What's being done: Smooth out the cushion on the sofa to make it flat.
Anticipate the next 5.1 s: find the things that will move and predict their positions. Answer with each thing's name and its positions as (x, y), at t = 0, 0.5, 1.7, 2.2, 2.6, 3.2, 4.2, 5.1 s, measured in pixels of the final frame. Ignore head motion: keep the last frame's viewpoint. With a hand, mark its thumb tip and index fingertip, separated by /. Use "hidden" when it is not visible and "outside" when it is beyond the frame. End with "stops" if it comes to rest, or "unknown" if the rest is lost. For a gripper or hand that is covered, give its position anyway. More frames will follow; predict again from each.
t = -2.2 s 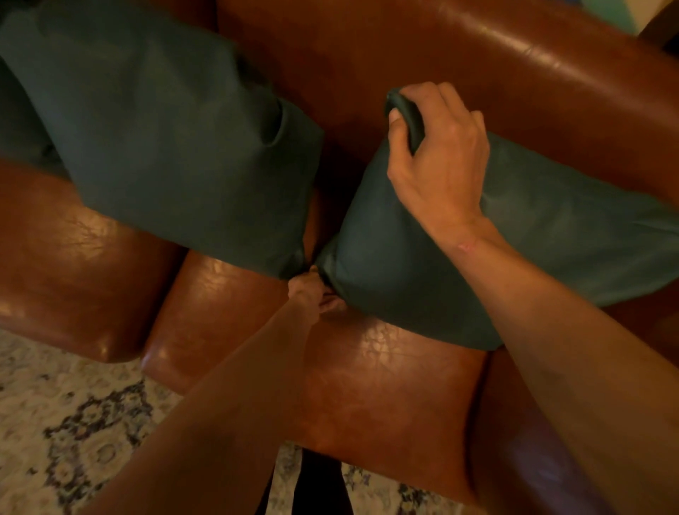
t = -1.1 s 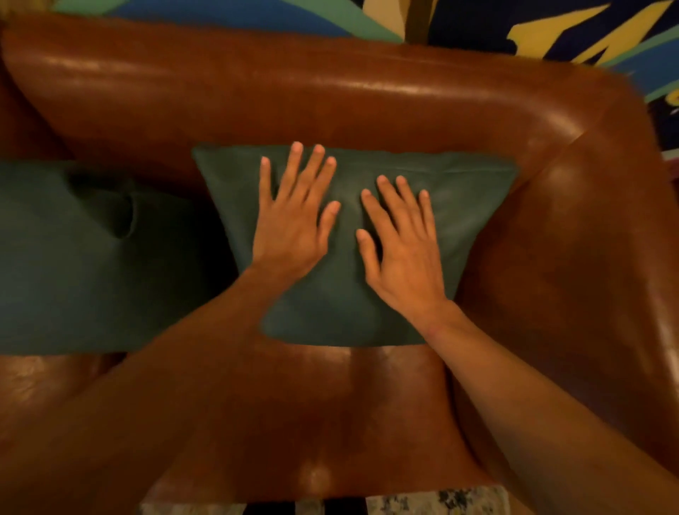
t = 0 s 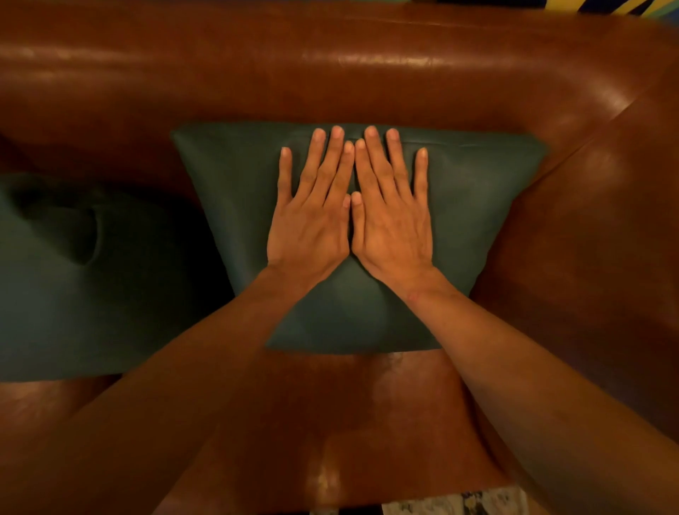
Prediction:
left hand: (350, 191)/(342, 140) (346, 180)/(337, 129) (342, 187)/(335, 132) (274, 190)/(255, 133) (323, 283)/(309, 234) (310, 289)/(296, 251) (345, 242)/(342, 194) (314, 216)/(303, 171)
right hand: (360, 187)/(371, 137) (358, 181)/(369, 132) (354, 190)/(363, 141) (357, 192)/(362, 141) (358, 194)/(363, 143) (357, 194)/(360, 147) (354, 243)/(365, 201) (455, 202)/(476, 160)

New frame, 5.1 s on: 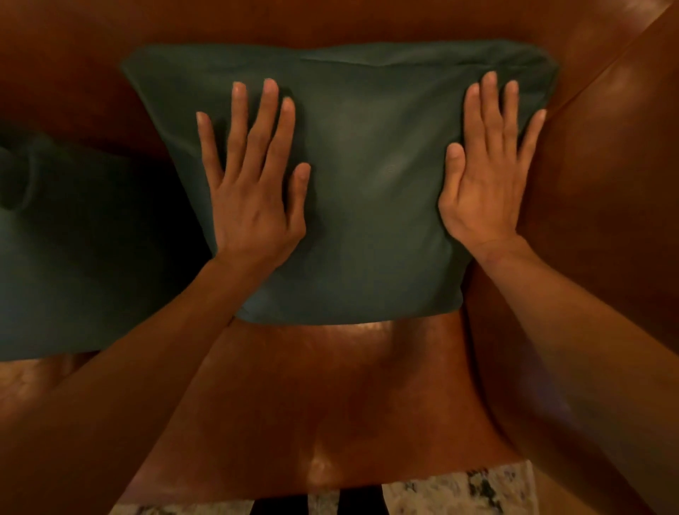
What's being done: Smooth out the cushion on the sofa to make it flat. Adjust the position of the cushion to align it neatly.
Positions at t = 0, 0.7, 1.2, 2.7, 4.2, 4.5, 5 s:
dark green cushion: (348, 178) (346, 177) (341, 175) (352, 199) (379, 211) stops
left hand: (293, 155)/(276, 98) (416, 210)/(436, 157) (423, 217)/(431, 157) (244, 125)/(229, 59) outside outside outside
right hand: (460, 138)/(484, 86) (412, 208)/(432, 162) (448, 302)/(472, 277) (483, 116)/(519, 59) outside outside outside

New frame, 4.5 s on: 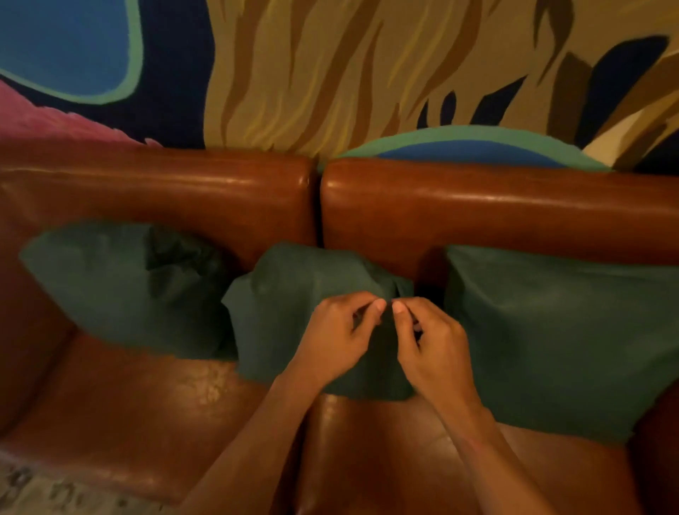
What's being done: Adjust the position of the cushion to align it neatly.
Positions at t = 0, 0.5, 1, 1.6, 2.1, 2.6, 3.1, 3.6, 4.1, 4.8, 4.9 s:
dark green cushion: (318, 319) (318, 319) (328, 320) (329, 327) (327, 328) (328, 326) (330, 324) (331, 323) (336, 319) (352, 327) (352, 327)
left hand: (381, 299)/(380, 316) (262, 250)/(270, 252) (339, 258)/(347, 250) (357, 277)/(361, 270) (357, 279)/(361, 271) (354, 287)/(359, 278) (349, 273)/(351, 267) (349, 268)/(352, 261) (242, 262)/(254, 257) (252, 290)/(261, 294) (248, 289)/(261, 296)
right hand: (401, 305)/(392, 311) (365, 275)/(364, 273) (381, 270)/(374, 273) (385, 279)/(377, 287) (397, 286)/(403, 286) (413, 258)/(420, 272) (425, 261)/(431, 262) (386, 248)/(390, 236) (320, 260)/(324, 257) (264, 256)/(269, 251) (264, 256)/(269, 252)

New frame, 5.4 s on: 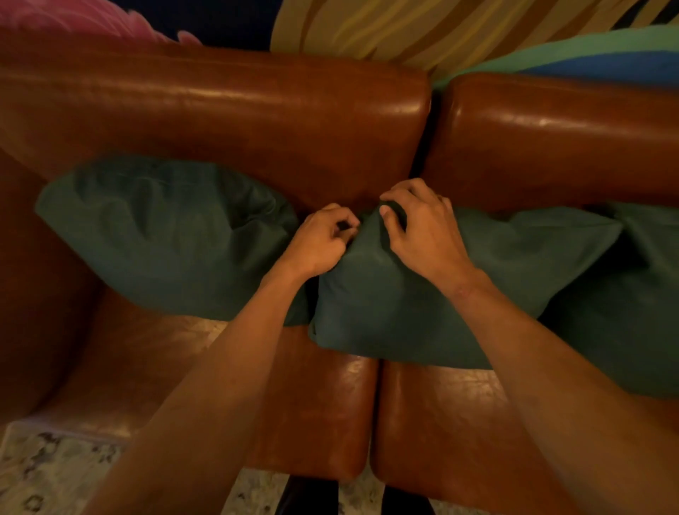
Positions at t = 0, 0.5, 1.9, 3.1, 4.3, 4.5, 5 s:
dark green cushion: (438, 287) (436, 286) (434, 278) (434, 278) (454, 278) (455, 278) (452, 263)
left hand: (350, 232)/(357, 233) (329, 188)/(329, 196) (307, 192)/(306, 193) (398, 182)/(382, 189) (431, 177)/(406, 195) (438, 203)/(432, 199) (452, 239)/(457, 198)
right hand: (386, 209)/(383, 201) (387, 206)/(384, 199) (389, 204)/(389, 194) (567, 212)/(561, 210) (580, 201)/(595, 223) (574, 208)/(572, 207) (467, 237)/(481, 200)

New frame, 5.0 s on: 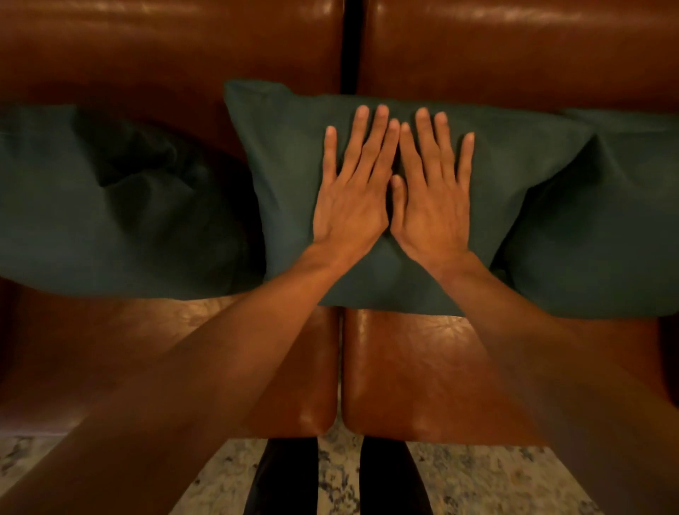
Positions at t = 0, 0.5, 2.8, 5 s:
dark green cushion: (387, 202) (388, 185) (396, 197) (400, 212)
left hand: (386, 173)/(385, 122) (387, 147)/(384, 95) (288, 292)/(274, 286) (467, 250)/(486, 232)
right hand: (401, 169)/(414, 121) (403, 144)/(419, 96) (283, 223)/(273, 172) (520, 289)/(524, 280)

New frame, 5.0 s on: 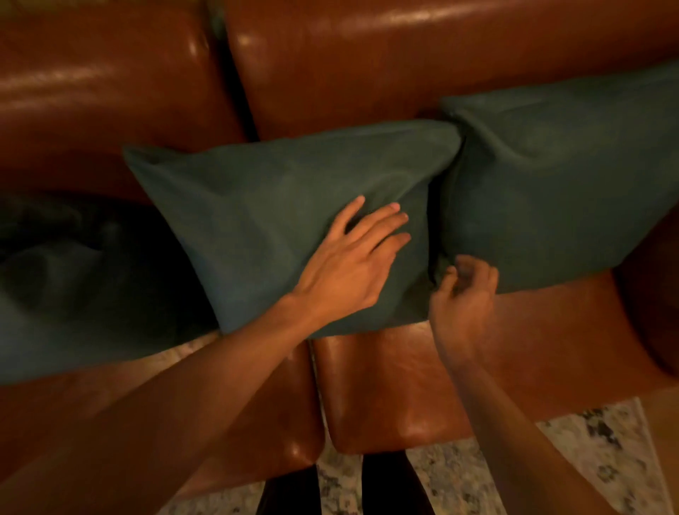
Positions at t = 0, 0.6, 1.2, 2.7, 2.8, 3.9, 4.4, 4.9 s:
dark green cushion: (313, 228) (302, 235) (298, 231) (295, 223) (297, 221) (300, 225) (290, 226) (300, 224)
left hand: (386, 250)/(400, 229) (267, 183)/(233, 155) (281, 196)/(264, 150) (273, 197)/(260, 151) (275, 196)/(262, 147) (268, 326)/(272, 294) (303, 218)/(282, 167) (275, 188)/(262, 139)
right hand: (455, 276)/(458, 265) (308, 180)/(318, 137) (291, 193)/(287, 145) (285, 195)/(282, 151) (290, 194)/(286, 150) (363, 153)/(362, 108) (364, 153)/(367, 110) (299, 186)/(295, 141)

